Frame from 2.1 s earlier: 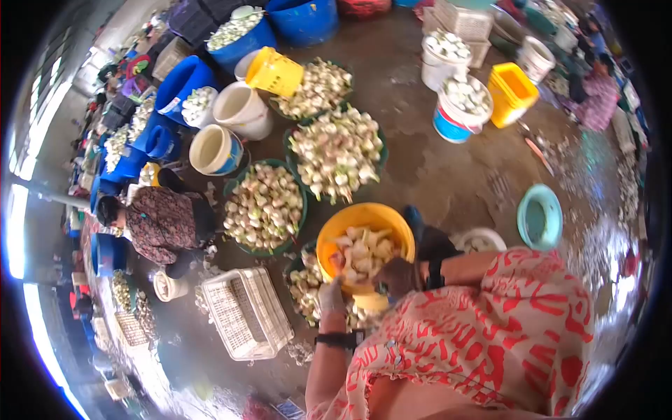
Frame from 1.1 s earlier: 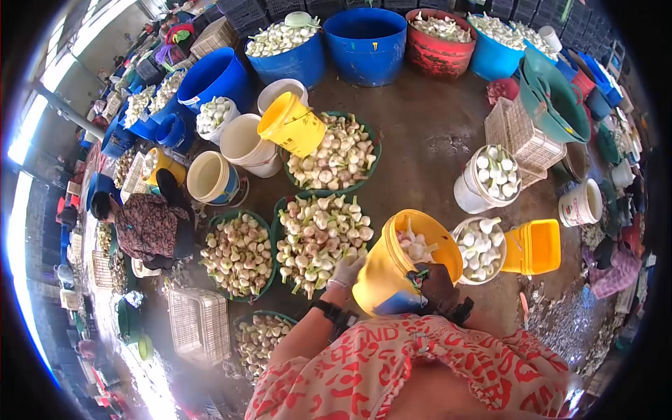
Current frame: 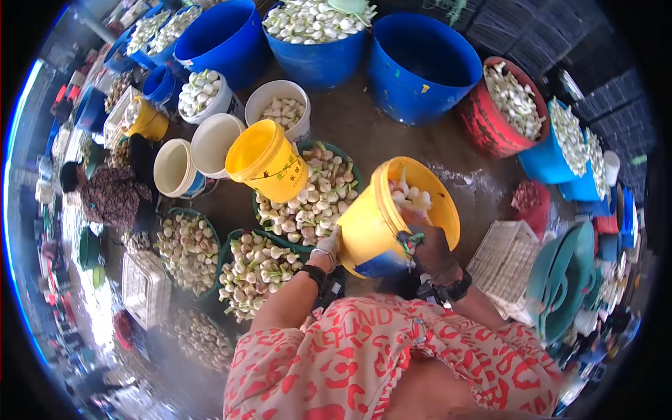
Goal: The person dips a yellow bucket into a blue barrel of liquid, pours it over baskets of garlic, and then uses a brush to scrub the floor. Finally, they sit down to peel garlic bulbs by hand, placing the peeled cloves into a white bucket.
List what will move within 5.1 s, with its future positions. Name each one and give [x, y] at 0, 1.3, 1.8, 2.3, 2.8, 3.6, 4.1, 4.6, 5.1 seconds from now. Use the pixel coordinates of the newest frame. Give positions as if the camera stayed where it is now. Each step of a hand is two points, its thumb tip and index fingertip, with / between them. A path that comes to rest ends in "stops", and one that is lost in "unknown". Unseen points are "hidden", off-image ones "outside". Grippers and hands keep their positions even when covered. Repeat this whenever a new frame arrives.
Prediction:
yellow bucket with blue label: [397, 218] [301, 88] [290, 93] [296, 90] [304, 104] [336, 153] [360, 223] [311, 155] [227, 48]
small knife with green cord: [407, 241] [263, 85] [265, 88] [273, 75] [297, 79] [287, 92] [276, 119] hidden hidden
left hand: [336, 227]/[345, 235] [319, 109]/[329, 101] [311, 105]/[318, 99] [322, 113]/[328, 108] [342, 145]/[349, 141] [358, 164]/[345, 179] [394, 223]/[384, 248] [331, 153]/[321, 183] [227, 72]/[220, 86]
right hand: [402, 233]/[401, 222] [267, 84]/[271, 83] [263, 92]/[262, 94] [268, 79]/[273, 81] [295, 79]/[296, 79] [288, 99]/[278, 98] [275, 119]/[266, 114] [290, 85]/[272, 87] [281, 23]/[270, 24]

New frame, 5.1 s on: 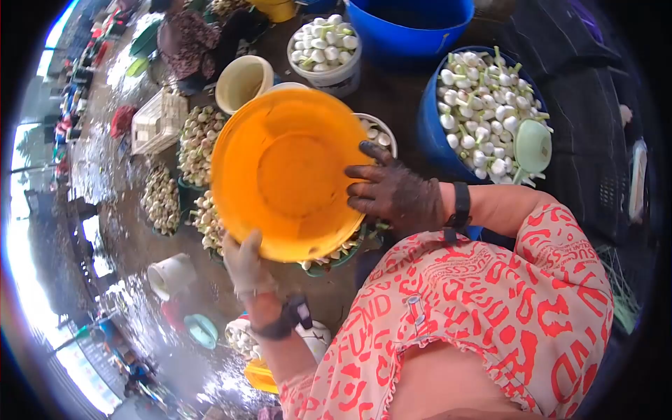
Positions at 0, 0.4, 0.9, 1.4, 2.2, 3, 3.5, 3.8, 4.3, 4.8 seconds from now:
yellow bucket with blue label: [291, 173] [318, 82] outside outside [413, 27] outside [333, 15] [321, 96] [362, 175] [350, 166]
small knife with green cord: hidden hidden [389, 9] outside hidden outside [349, 7] [339, 89] [363, 138] [365, 132]
left hand: [252, 232]/[246, 220] [261, 115]/[256, 113] outside [383, 10]/[377, 6] [383, 13]/[379, 10] [388, 5]/[376, 1] [309, 70]/[326, 70] [298, 175]/[317, 179] [356, 227]/[365, 232] [339, 216]/[338, 223]
right hand: [376, 214]/[360, 209] [384, 127]/[377, 118] [387, 10]/[380, 2] outside [443, 25]/[443, 27] outside [343, 9]/[340, 1] [332, 91]/[332, 81] [354, 139]/[363, 142] [354, 134]/[359, 142]

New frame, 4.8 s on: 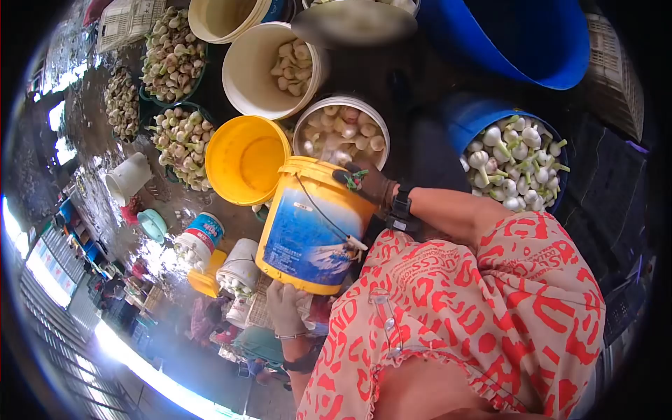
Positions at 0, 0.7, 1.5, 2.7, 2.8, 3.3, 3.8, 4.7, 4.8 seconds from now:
yellow bucket with blue label: [315, 224] [355, 57] outside hidden outside [332, 168] [318, 212] [220, 307] [207, 314]
small knife with green cord: [351, 180] [449, 53] [494, 19] hidden hidden [401, 185] [383, 133] [223, 331] [205, 332]
left hand: [286, 286]/[285, 281] [238, 146]/[219, 139] [469, 4]/outside [485, 8]/outside [457, 26]/[442, 20] [308, 208]/[318, 193] [308, 280]/[309, 261] [233, 307]/[235, 303] [229, 318]/[231, 322]
right hand: [336, 180]/[339, 186] [428, 38]/[414, 34] [490, 14]/[486, 19] unknown

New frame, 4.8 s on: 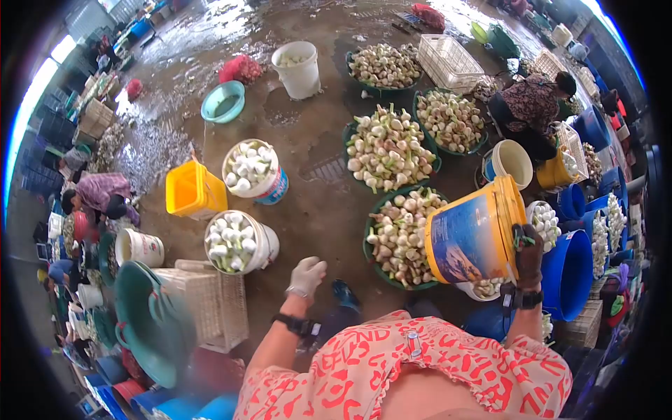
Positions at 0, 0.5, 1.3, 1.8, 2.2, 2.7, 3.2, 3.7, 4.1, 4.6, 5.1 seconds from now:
yellow bucket with blue label: [476, 233] [399, 159] [398, 103] [397, 108] [406, 66] [406, 14] [387, 10] [384, 24] [389, 33] [395, 54] [398, 46]
small folding stool with blue straps: [406, 23] [406, 23] [406, 23] [406, 23] [406, 23] [406, 23] [406, 23] [406, 23] [406, 23] [386, 19] [383, 20]
small knife with green cord: [520, 238] [440, 144] [415, 84] [411, 85] [421, 49] [401, 2] outside [391, 24] [388, 34] [385, 45] [386, 38]
left hand: [324, 263]/[322, 270] [234, 233]/[236, 234] [218, 123]/[222, 129] [266, 31]/[266, 34] [286, 25]/[285, 28] [340, 4]/[337, 7] [376, 3]/[374, 6] [373, 15]/[375, 17] [382, 22]/[384, 24] [382, 27]/[382, 31] [377, 23]/[376, 22]
right hand: [518, 228]/[519, 235] [436, 142]/[433, 140] [410, 82]/[413, 86] [408, 82]/[409, 88] [420, 47]/[423, 50] [402, 1]/[403, 3] [377, 1]/[378, 0] [391, 23]/[392, 26] [387, 31]/[385, 35] [385, 45]/[385, 47] [390, 38]/[387, 40]

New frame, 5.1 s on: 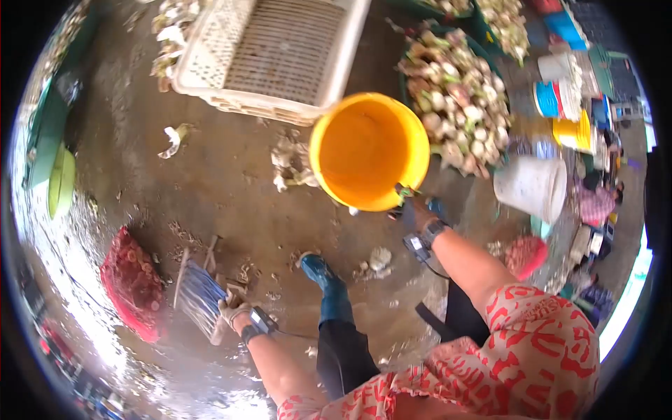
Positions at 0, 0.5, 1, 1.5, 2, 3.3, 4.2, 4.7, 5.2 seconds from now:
yellow bucket with blue label: [369, 151] [373, 142] [373, 142] [370, 142] [352, 160] [298, 221] stops
small folding stool with blue straps: [205, 294] [397, 282] [439, 261] [439, 261] hidden hidden hidden hidden hidden
white plastic crate: [273, 52] [273, 52] [273, 52] [273, 52] [273, 52] [303, 29] [314, 33] stops
small knife with green cord: [404, 193] [451, 249] [511, 213] [459, 204] [483, 147] hidden hidden [560, 163] [539, 210]
garlic bulb with green stem: hidden hidden hidden hidden hidden hidden [482, 163] [558, 177] [525, 203]
left hand: [219, 298]/[226, 302] [400, 314]/[389, 309] [496, 295]/[486, 281] [333, 171]/[309, 171] [303, 175]/[298, 161] [355, 119]/[350, 121] [485, 172]/[480, 149] [554, 185]/[568, 167] [530, 211]/[528, 190]
right hand: [398, 183]/[396, 188] [448, 246]/[441, 246] [512, 206]/[506, 205] [461, 203]/[454, 197] [486, 157]/[484, 148] [467, 160]/[463, 143] [455, 149]/[455, 145] [562, 165]/[556, 157] [539, 212]/[534, 210]

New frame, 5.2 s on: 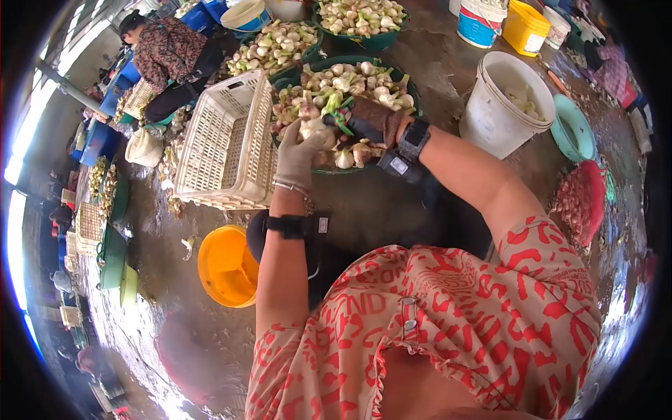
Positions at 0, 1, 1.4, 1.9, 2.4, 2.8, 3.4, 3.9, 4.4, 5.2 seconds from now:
small knife with green cord: [338, 118] [390, 143] [372, 198] [371, 141] [371, 146] [367, 189] [367, 143] [429, 97] [385, 122] [381, 135]
garlic bulb with green stem: [316, 131] [375, 136] [364, 138] [351, 133] [353, 139] [338, 133] [357, 139] hidden hidden hidden
garlic bulb: hidden hidden hidden hidden hidden hidden hidden [332, 102] [368, 124] [361, 137]
left hand: [323, 132]/[314, 119] [374, 136]/[368, 133] [353, 127]/[359, 122] [337, 127]/[345, 122] [350, 137]/[350, 127] [328, 128]/[340, 122] [345, 126]/[349, 125] [341, 110]/[330, 100] [377, 132]/[361, 114] [348, 129]/[361, 132]
right hand: [331, 119]/[333, 125] [385, 143]/[378, 143] [376, 190]/[377, 187] [363, 142]/[359, 140] [371, 145]/[365, 138] [365, 184]/[360, 176] [362, 137]/[359, 140] [431, 87]/[416, 84] [375, 119]/[372, 121] [375, 133]/[368, 131]

